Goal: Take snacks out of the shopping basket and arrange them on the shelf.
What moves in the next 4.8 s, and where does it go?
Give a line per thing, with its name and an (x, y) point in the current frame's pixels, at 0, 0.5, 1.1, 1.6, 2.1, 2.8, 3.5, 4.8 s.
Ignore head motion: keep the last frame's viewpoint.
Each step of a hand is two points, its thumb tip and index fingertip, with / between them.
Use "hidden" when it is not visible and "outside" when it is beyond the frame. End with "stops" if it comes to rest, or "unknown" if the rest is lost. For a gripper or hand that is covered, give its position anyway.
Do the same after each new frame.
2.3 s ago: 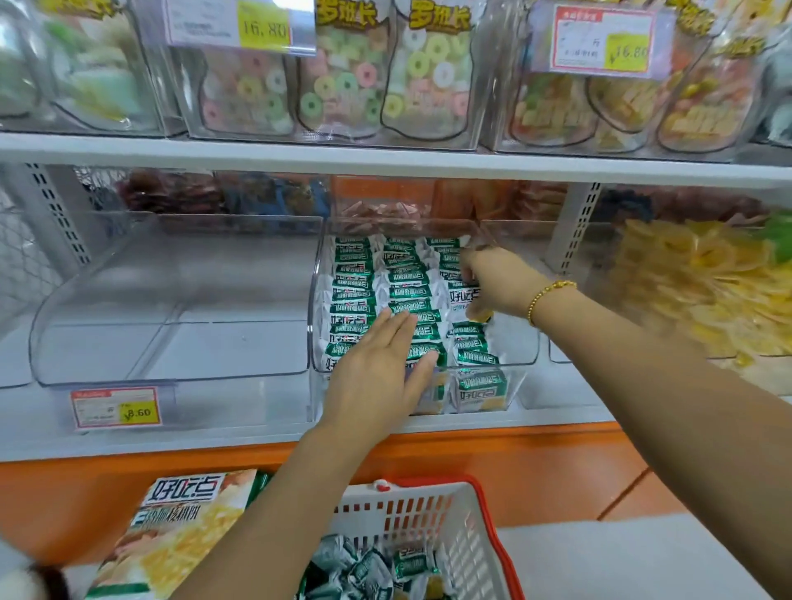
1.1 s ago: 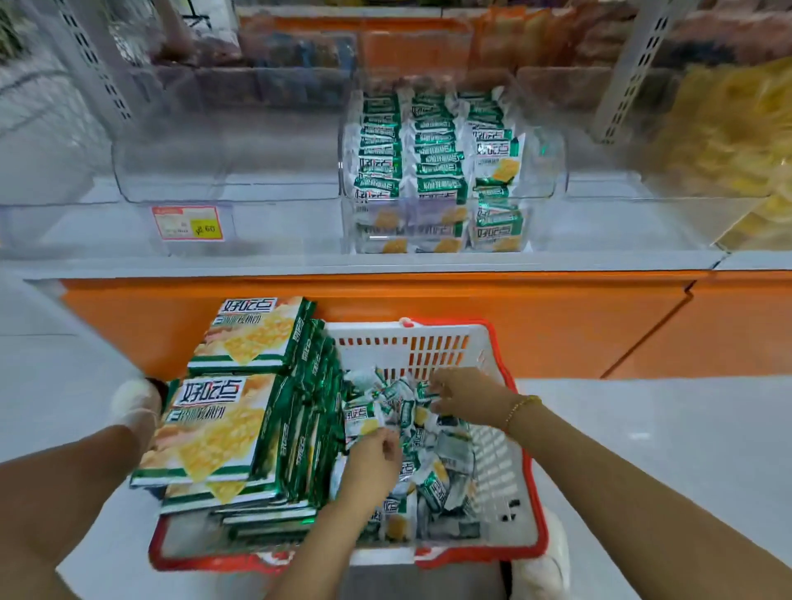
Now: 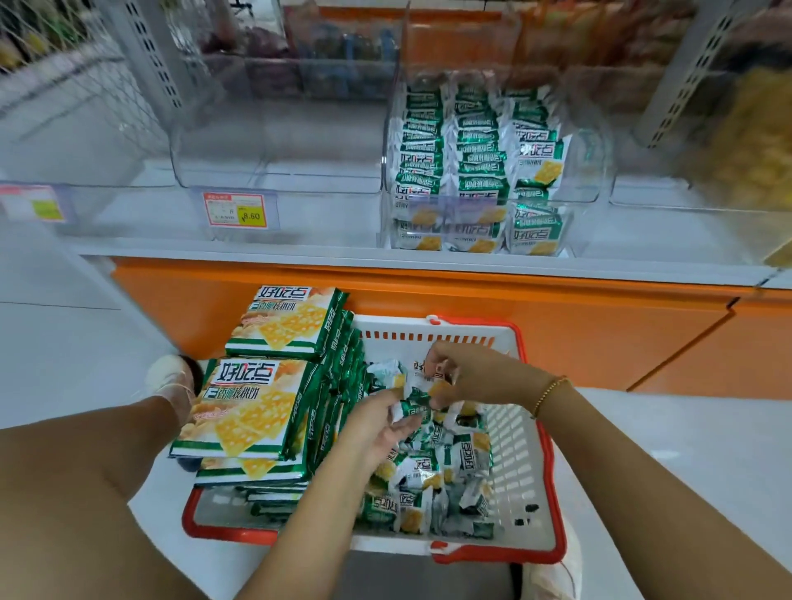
bunch of green and white snack packets: (415, 402) (418, 325) (437, 233) (439, 269) (576, 90) (547, 183) (548, 162) (557, 185)
left hand: (405, 396)/(409, 394) (425, 333)/(417, 311) (411, 253)/(425, 242) (458, 250)/(457, 261) (583, 108)/(553, 66) (539, 199)/(558, 140) (550, 186)/(546, 117) (416, 476)/(423, 444)
right hand: (426, 403)/(425, 376) (420, 358)/(404, 290) (446, 255)/(448, 196) (455, 287)/(412, 224) (605, 152)/(621, 143) (600, 158)/(610, 144) (599, 154)/(605, 146) (485, 500)/(467, 478)

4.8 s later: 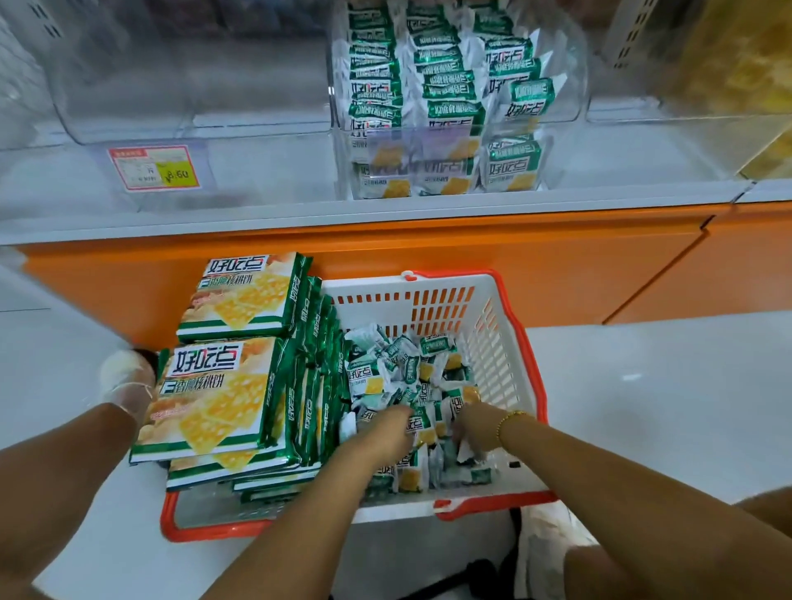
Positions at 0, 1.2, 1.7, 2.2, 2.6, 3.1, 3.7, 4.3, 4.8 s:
bunch of green and white snack packets: (526, 99) (526, 99) (526, 99) (513, 109) hidden hidden hidden hidden hidden
green and white snack packet: (418, 427) (447, 230) (457, 67) (469, 19) (533, 69) (530, 76) (516, 50) (532, 110) (526, 117)
green and white snack packet: (458, 406) (492, 232) (485, 67) (496, 15) (548, 73) (551, 72) (559, 63) outside (601, 42)
left hand: (410, 439)/(413, 406) (445, 241)/(463, 232) (502, 100)/(473, 53) (502, 66)/outside (545, 90)/(542, 37) (562, 91)/(532, 45) (516, 71)/(524, 56) (523, 119)/(505, 89) (524, 121)/(508, 81)
right hand: (481, 450)/(460, 433) (499, 228)/(481, 194) (564, 58)/(557, 48) (511, 76)/(515, 58) (575, 35)/(534, 41) (564, 56)/(527, 19) (558, 88)/(560, 40) (636, 22)/outside (592, 70)/(591, 38)

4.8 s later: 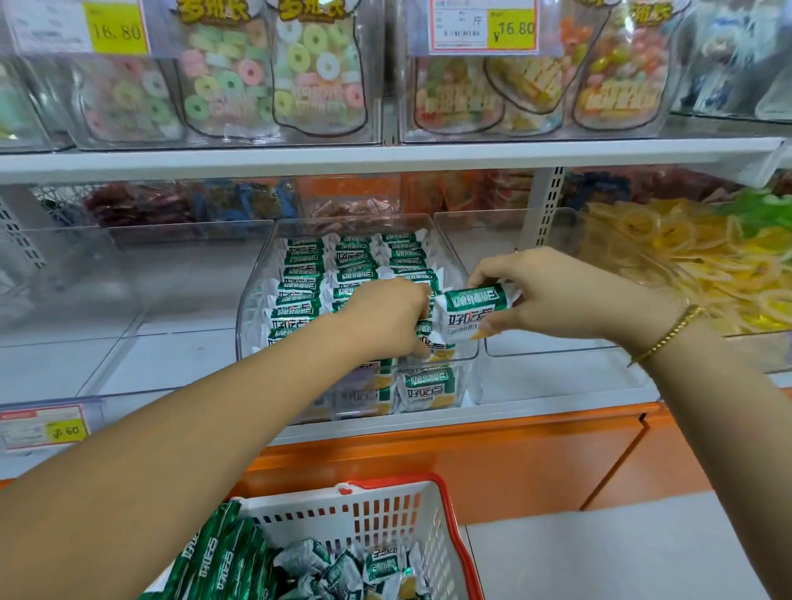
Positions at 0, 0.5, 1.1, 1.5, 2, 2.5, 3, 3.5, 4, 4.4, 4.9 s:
green and white snack packet: (473, 312) (436, 333) (426, 341) (427, 362) (427, 362) (427, 362) (427, 362) (427, 362) hidden hidden hidden
green and white snack packet: hidden hidden hidden hidden hidden hidden outside (388, 596) (271, 495) (173, 426) (156, 426)
green and white snack packet: hidden hidden hidden hidden hidden outside outside (362, 580) (231, 487) (138, 419) (120, 418)
left hand: (432, 350)/(413, 316) (404, 331)/(413, 315) (379, 320)/(424, 305) (378, 349)/(408, 298) (357, 474)/(365, 476) outside outside outside/(366, 582) (245, 515)/(258, 467) (155, 435)/(160, 414) (137, 436)/(142, 417)
right hand: (473, 326)/(467, 303) (444, 340)/(433, 311) (462, 357)/(448, 331) (462, 392)/(421, 331) (414, 469)/(418, 453) outside outside (382, 595)/(380, 576) (283, 407)/(281, 402) (270, 372)/(279, 330) (299, 377)/(270, 323)

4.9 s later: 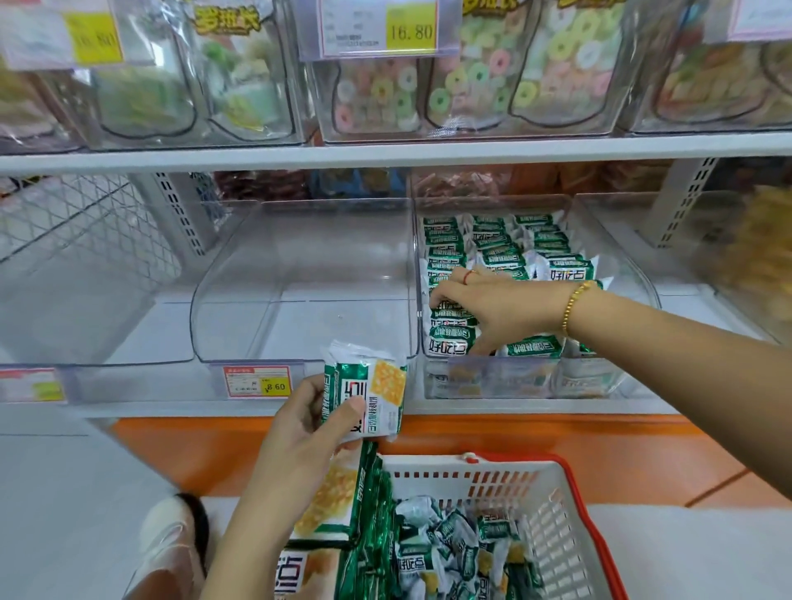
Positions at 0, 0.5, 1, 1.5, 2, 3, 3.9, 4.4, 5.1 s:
green and white snack packet: (370, 395) (394, 395) (379, 396) (426, 374) (465, 294) (451, 327) (469, 321) (460, 326) (455, 332)
green and white snack packet: (342, 385) (363, 384) (347, 385) (384, 362) (406, 277) (381, 327) (373, 350) (378, 354) (409, 368)
left hand: (357, 401)/(357, 385) (382, 403)/(381, 378) (370, 407)/(366, 380) (414, 372)/(412, 359) (459, 303)/(445, 283) (407, 333)/(401, 318) (396, 362)/(393, 341) (399, 366)/(396, 346) (424, 387)/(420, 345)
right hand: (461, 357)/(428, 304) (451, 355)/(427, 293) (451, 350)/(431, 273) (466, 340)/(475, 337) (468, 316)/(467, 281) (453, 345)/(447, 309) (457, 335)/(498, 287) (458, 347)/(468, 313) (472, 336)/(459, 323)

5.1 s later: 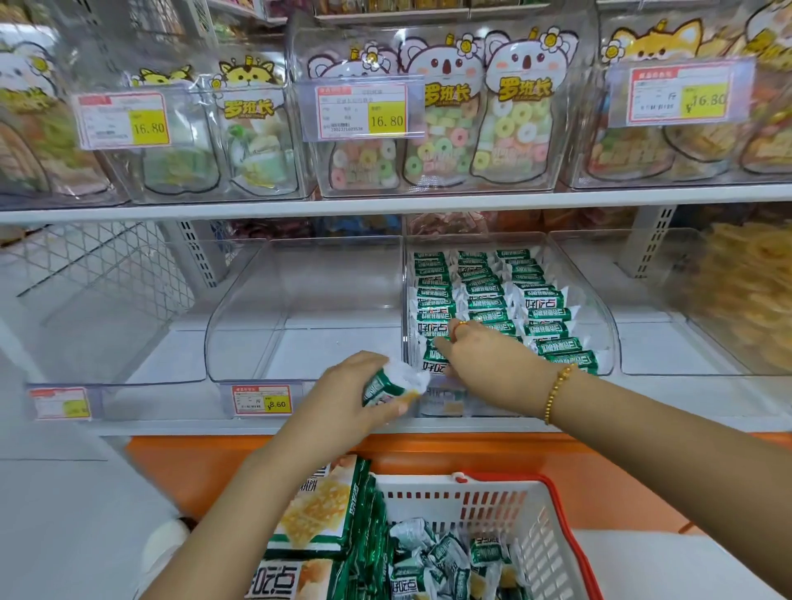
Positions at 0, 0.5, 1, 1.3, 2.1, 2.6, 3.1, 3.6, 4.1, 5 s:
green and white snack packet: (394, 385) (453, 423) (467, 427) (459, 440) (466, 384) (689, 293) (570, 298) (564, 288) hidden hidden
left hand: (406, 402)/(404, 365) (467, 434)/(475, 397) (481, 433)/(486, 392) (473, 449)/(481, 397) (493, 414)/(489, 368) (637, 322)/(605, 278) (614, 308)/(581, 273) (622, 318)/(583, 278) (481, 457)/(486, 488) (451, 572)/(436, 569)
right hand: (452, 357)/(442, 346) (474, 328)/(474, 340) (457, 327)/(459, 328) (459, 328)/(463, 330) (476, 358)/(451, 341) (689, 299)/(691, 293) (572, 300)/(579, 291) (568, 300)/(582, 279) (608, 392)/(640, 420) (467, 535)/(474, 544)

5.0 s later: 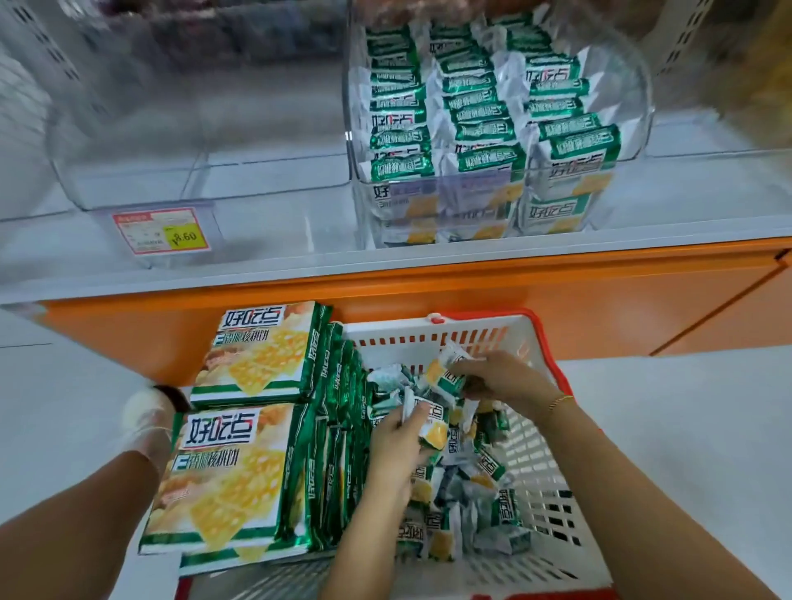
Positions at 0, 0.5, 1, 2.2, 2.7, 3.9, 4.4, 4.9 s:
bunch of green and white snack packets: (445, 375) (456, 347) (516, 311) (594, 97) (672, 84) stops
bunch of green and white snack packets: hidden hidden hidden hidden hidden (419, 399) (398, 362) (534, 350)
left hand: (429, 403)/(415, 402) (438, 360)/(442, 341) (529, 299)/(509, 279) (659, 91)/(636, 84) (458, 354)/(457, 373) (430, 399)/(402, 388) (405, 364)/(394, 358) (505, 279)/(509, 306)
right hand: (445, 370)/(453, 377) (469, 337)/(456, 325) (535, 341)/(495, 285) (596, 96)/(600, 35) (559, 260)/(589, 272) (455, 369)/(470, 378) (453, 390)/(453, 377) (536, 347)/(516, 317)

